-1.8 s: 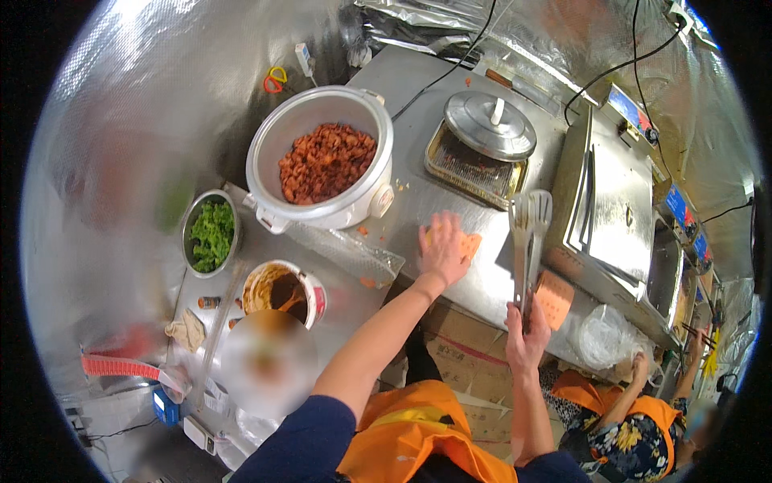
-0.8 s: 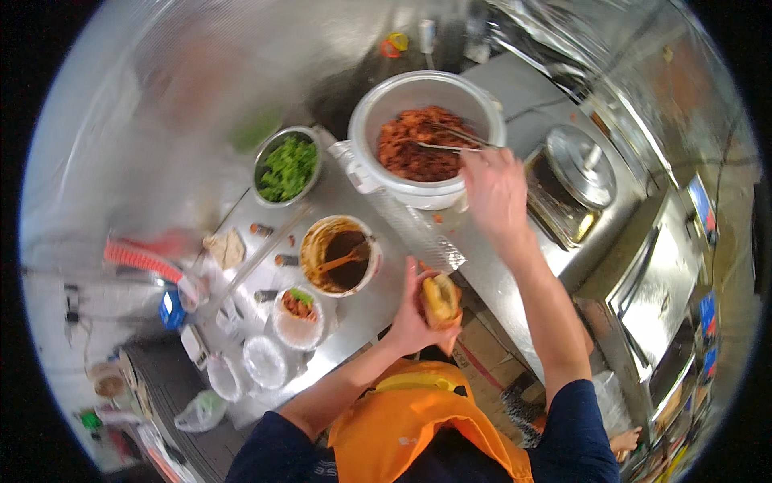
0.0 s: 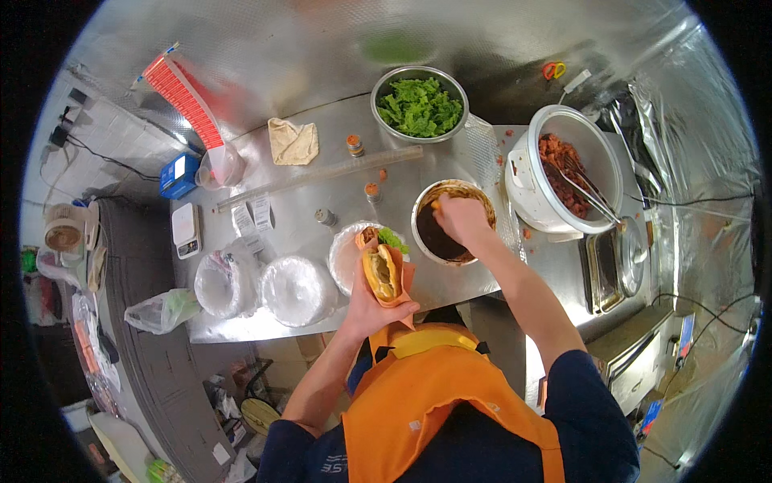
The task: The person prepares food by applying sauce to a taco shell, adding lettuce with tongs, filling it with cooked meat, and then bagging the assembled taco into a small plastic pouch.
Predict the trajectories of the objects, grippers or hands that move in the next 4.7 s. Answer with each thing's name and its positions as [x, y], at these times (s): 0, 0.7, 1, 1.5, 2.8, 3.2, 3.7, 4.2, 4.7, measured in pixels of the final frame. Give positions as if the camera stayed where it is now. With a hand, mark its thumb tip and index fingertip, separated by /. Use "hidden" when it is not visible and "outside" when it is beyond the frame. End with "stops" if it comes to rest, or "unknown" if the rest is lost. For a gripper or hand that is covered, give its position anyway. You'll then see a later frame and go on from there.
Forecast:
taco shell in orange paper wrapper: [385, 275] [422, 238] [433, 240] [419, 248] [401, 252] [393, 252] [396, 244] [402, 239] [400, 156]
metal tongs: [587, 193] [587, 193] [587, 193] [587, 193] [481, 101] [465, 88] [473, 116] [464, 116] [467, 108]
orange-handled sauce brush: [438, 206] [524, 213] [481, 234] [462, 231] [466, 212] stops
left hand: [415, 306]/[379, 243] [442, 260]/[409, 211] [451, 260]/[425, 204] [435, 261]/[406, 215] [430, 272]/[385, 223] [425, 268]/[375, 226] [429, 259]/[375, 218] [435, 255]/[381, 215] [426, 173]/[374, 146]
right hand: [437, 214]/[443, 207] [555, 206]/[539, 209] [485, 234]/[486, 237] [467, 229]/[474, 237] [486, 117]/[502, 119] [479, 100]/[485, 100] [484, 127]/[495, 142] [470, 130]/[472, 141] [474, 126]/[477, 136]

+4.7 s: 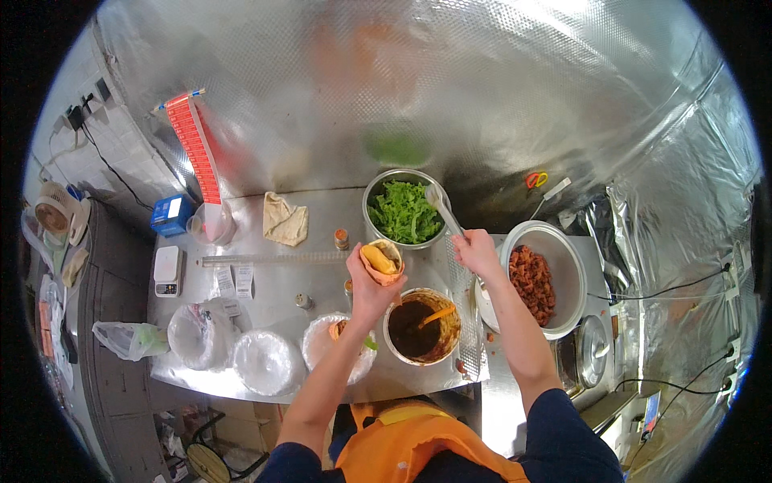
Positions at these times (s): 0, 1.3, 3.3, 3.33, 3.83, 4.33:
taco shell in orange paper wrapper: [381, 261] [383, 264] [412, 279] [411, 279] [433, 292] [438, 294]
metal tongs: [449, 219] [431, 196] [473, 322] [475, 326] [498, 323] [564, 308]
left hand: [402, 279]/[359, 247] [408, 282]/[365, 250] [432, 302]/[408, 247] [431, 303]/[407, 248] [449, 307]/[428, 258] [456, 312]/[433, 259]
right hand: [452, 238]/[454, 246] [435, 214]/[430, 216] [485, 348]/[495, 345] [489, 354]/[499, 349] [506, 350]/[511, 336] [563, 333]/[570, 310]

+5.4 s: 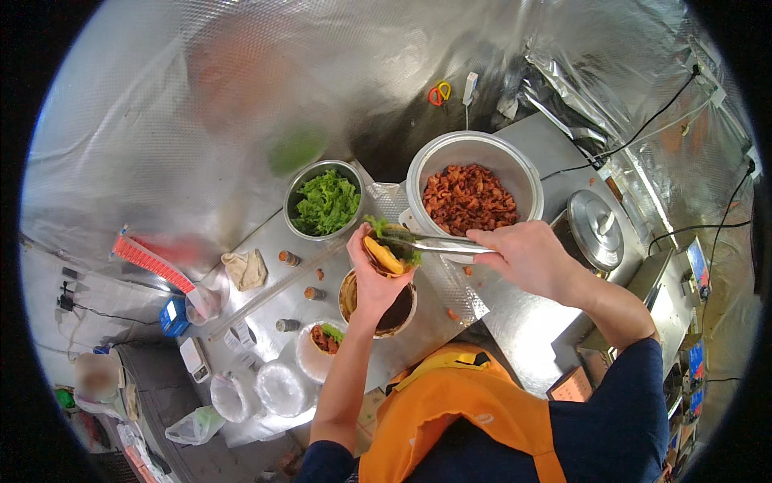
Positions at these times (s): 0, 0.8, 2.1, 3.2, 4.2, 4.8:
taco shell in orange paper wrapper: [387, 254] [378, 258] [390, 248] [455, 190] [422, 194] [454, 189]
metal tongs: [444, 245] [460, 202] [461, 212] [499, 202] [510, 187] [492, 196]
left hand: [414, 263]/[364, 227] [411, 274]/[358, 236] [426, 261]/[369, 225] [475, 210]/[437, 162] [449, 209]/[400, 168] [477, 207]/[441, 165]
right hand: [480, 260]/[474, 232] [474, 204]/[491, 193] [470, 220]/[488, 217] [520, 232]/[529, 204] [530, 207]/[536, 206] [520, 222]/[528, 205]

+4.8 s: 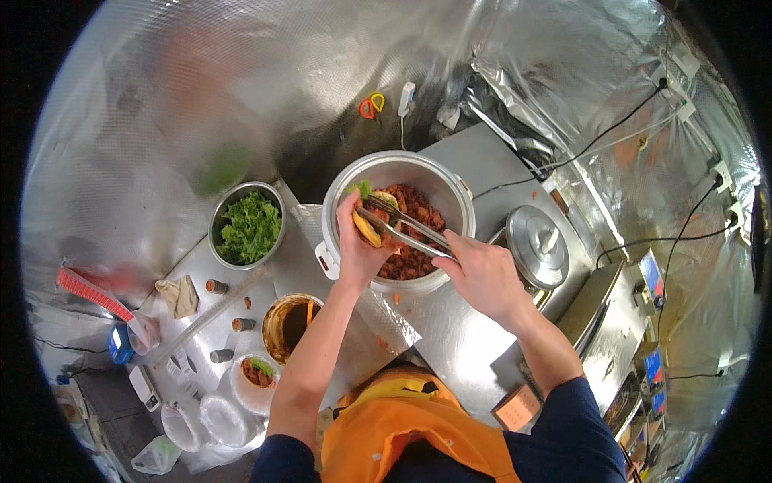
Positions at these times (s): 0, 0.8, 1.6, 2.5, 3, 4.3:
taco shell in orange paper wrapper: [375, 220] [377, 211] [325, 229] [334, 241] [312, 265] [248, 389]
metal tongs: [413, 233] [434, 234] [426, 205] [382, 255] [374, 250] [388, 231]
left hand: [401, 238]/[360, 194] [402, 228]/[358, 187] [349, 242]/[312, 212] [366, 260]/[313, 215] [348, 279]/[290, 242] [272, 397]/[221, 381]
right hand: [443, 262]/[455, 242] [453, 272]/[461, 262] [442, 236]/[451, 221] [422, 283]/[423, 254] [407, 270]/[408, 240] [398, 244]/[417, 238]

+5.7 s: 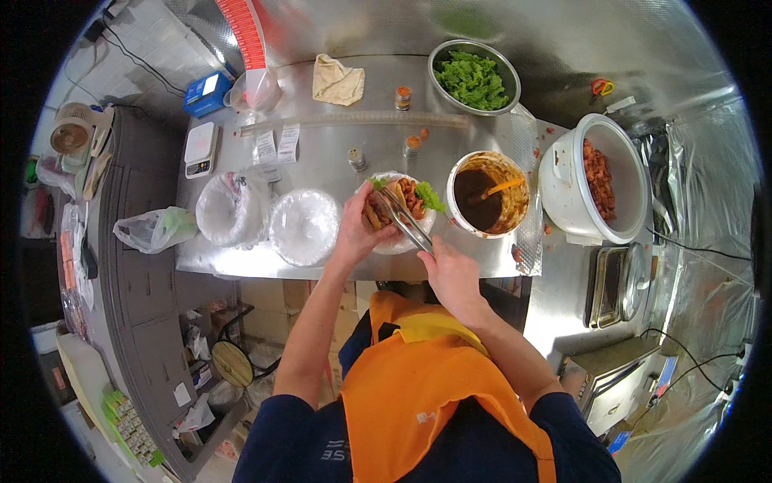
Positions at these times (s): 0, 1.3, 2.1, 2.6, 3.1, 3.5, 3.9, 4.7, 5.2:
metal tongs: [409, 225] [407, 221] [413, 222] [499, 203] [610, 181] [582, 173] [599, 178] [460, 209] [434, 219]
left hand: [390, 229]/[369, 185] [393, 231]/[370, 188] [393, 226]/[373, 188] [392, 229]/[381, 190] [383, 216]/[380, 190] [379, 208]/[375, 190] [364, 224]/[372, 213] [378, 224]/[382, 215] [381, 221]/[381, 204]
right hand: [419, 255]/[433, 244] [417, 251]/[428, 239] [425, 255]/[432, 247] [509, 244]/[517, 218] [613, 199]/[620, 202] [588, 190]/[595, 197] [606, 193]/[607, 196] [478, 240]/[485, 230] [445, 252]/[459, 231]

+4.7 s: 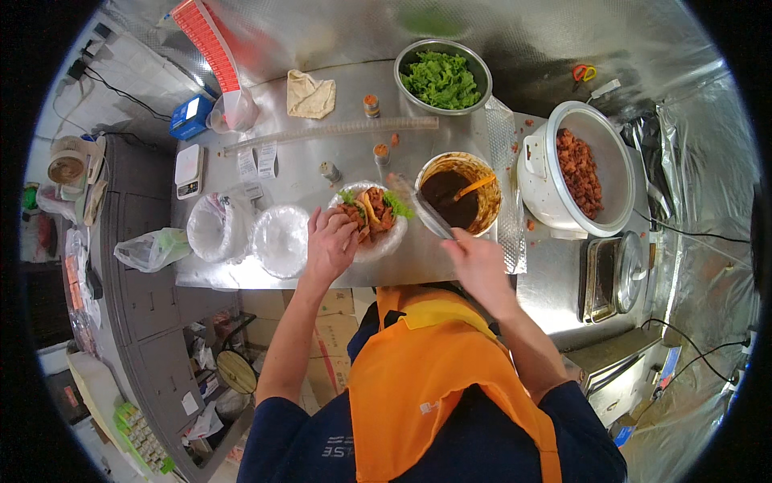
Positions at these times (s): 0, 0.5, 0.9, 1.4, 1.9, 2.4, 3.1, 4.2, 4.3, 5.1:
metal tongs: [427, 214] [406, 225] [408, 226] [414, 229] [644, 210] [382, 235] [639, 192] hidden hidden hidden
small gray-topped spice shaker: [329, 171] [329, 171] [329, 171] [329, 171] [329, 171] [329, 171] [329, 171] [329, 171] [329, 171] [363, 215]
left hand: [352, 234]/[355, 225] [355, 231]/[353, 214] [357, 232]/[349, 207] [354, 236]/[344, 212] [356, 240]/[346, 219] [351, 230]/[340, 209] [340, 232]/[331, 208] [297, 204]/[295, 206] [293, 204]/[292, 206] [252, 244]/[254, 232]
right hand: [447, 244]/[455, 233] [419, 257]/[432, 234] [423, 260]/[435, 237] [434, 263]/[442, 248] [638, 237]/[647, 230] [406, 262]/[412, 246] [622, 235]/[628, 223] [448, 250]/[452, 242] [404, 243]/[408, 234] [378, 227]/[360, 203]

